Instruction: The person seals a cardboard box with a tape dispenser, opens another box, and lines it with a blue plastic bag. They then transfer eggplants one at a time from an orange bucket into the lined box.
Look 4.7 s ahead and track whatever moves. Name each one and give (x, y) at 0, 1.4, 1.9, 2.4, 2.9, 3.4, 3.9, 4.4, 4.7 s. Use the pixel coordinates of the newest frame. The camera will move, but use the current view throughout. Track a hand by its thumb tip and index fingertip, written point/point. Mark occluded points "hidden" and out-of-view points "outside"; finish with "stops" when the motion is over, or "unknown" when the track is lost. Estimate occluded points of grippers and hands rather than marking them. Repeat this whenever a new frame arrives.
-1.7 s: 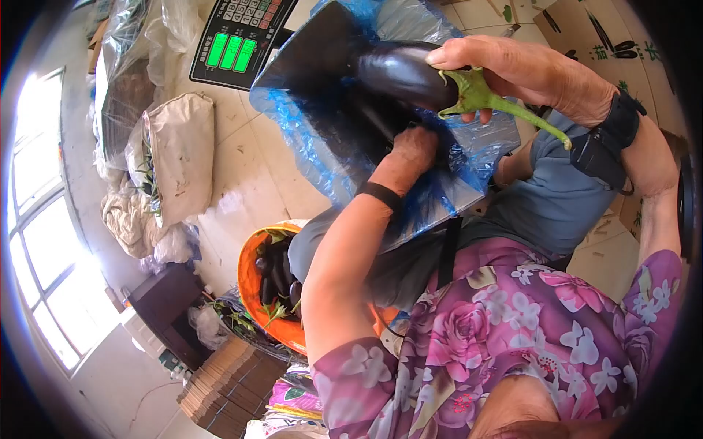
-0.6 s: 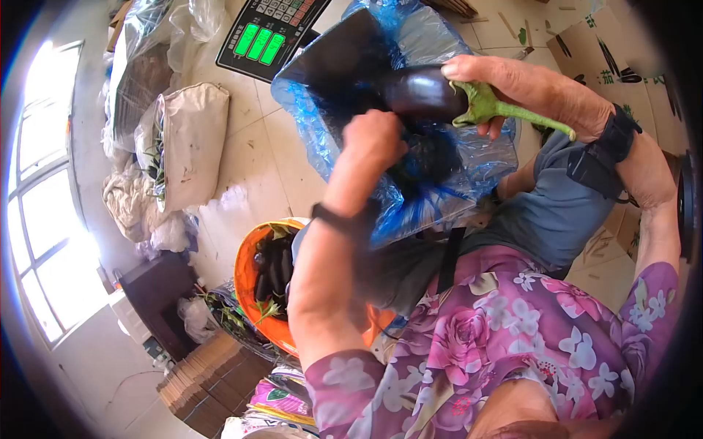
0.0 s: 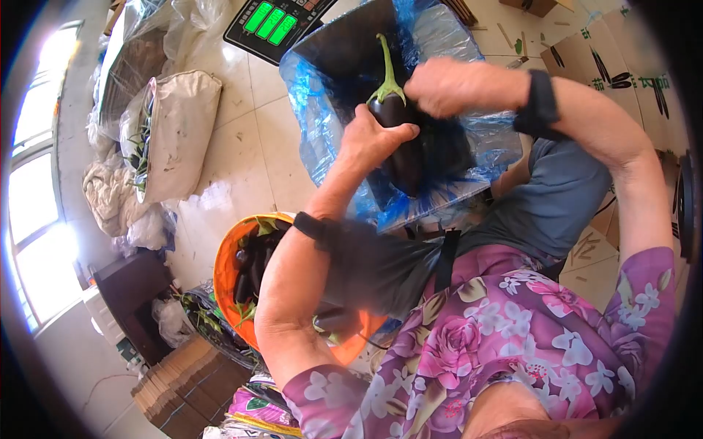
dark eggplant with long curved green stem: (400, 143) (428, 120) stops
plump glossy dark eggplant: hidden hidden (260, 272) (260, 272) (260, 272) (270, 243) (197, 242) (407, 90) (436, 94)
left hand: (412, 128)/(370, 118) (256, 142)/(269, 126) (303, 302)/(297, 296) (306, 255)/(297, 250) (263, 266)/(253, 259) (279, 254)/(264, 243) (223, 251)/(150, 252) (386, 160)/(388, 99) (342, 154)/(339, 120)
right hand: (428, 101)/(428, 93) (436, 102)/(419, 91) (452, 168)/(437, 140) (439, 196)/(419, 174) (419, 200)/(404, 177) (420, 151)/(414, 134) (373, 69)/(373, 74) (379, 40)/(377, 57) (404, 75)/(408, 47)

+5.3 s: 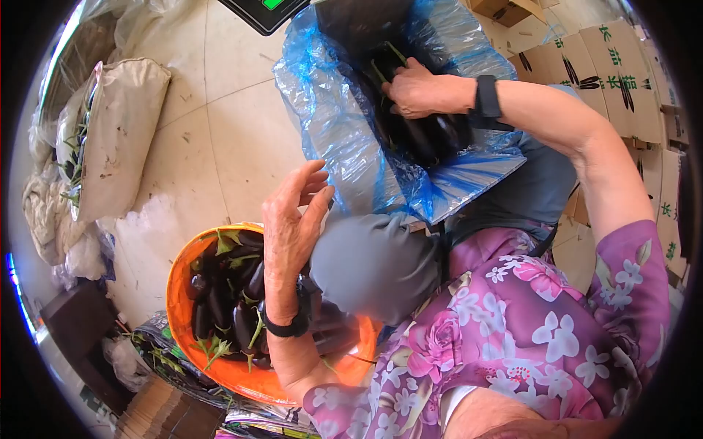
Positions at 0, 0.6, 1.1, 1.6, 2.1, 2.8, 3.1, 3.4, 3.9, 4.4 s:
long slender purple eggplant: (213, 311) (213, 311) (213, 311) (213, 311) (213, 311) (213, 311) (211, 299) (215, 294) (167, 333) (221, 282)
left hand: (327, 191)/(319, 164) (326, 199)/(318, 178) (329, 211)/(323, 197) (331, 212)/(325, 200) (316, 244)/(306, 230) (207, 340)/(203, 336) (221, 308)/(201, 305) (222, 305)/(204, 301) (171, 337)/(162, 328) (202, 279)/(211, 278)
right hand: (399, 104)/(394, 91) (409, 83)/(392, 52) (397, 68)/(396, 49) (364, 91)/(366, 81) (437, 105)/(420, 96) (429, 112)/(405, 101) (451, 144)/(427, 130) (445, 156)/(421, 143) (429, 154)/(408, 140) (452, 151)/(432, 137)

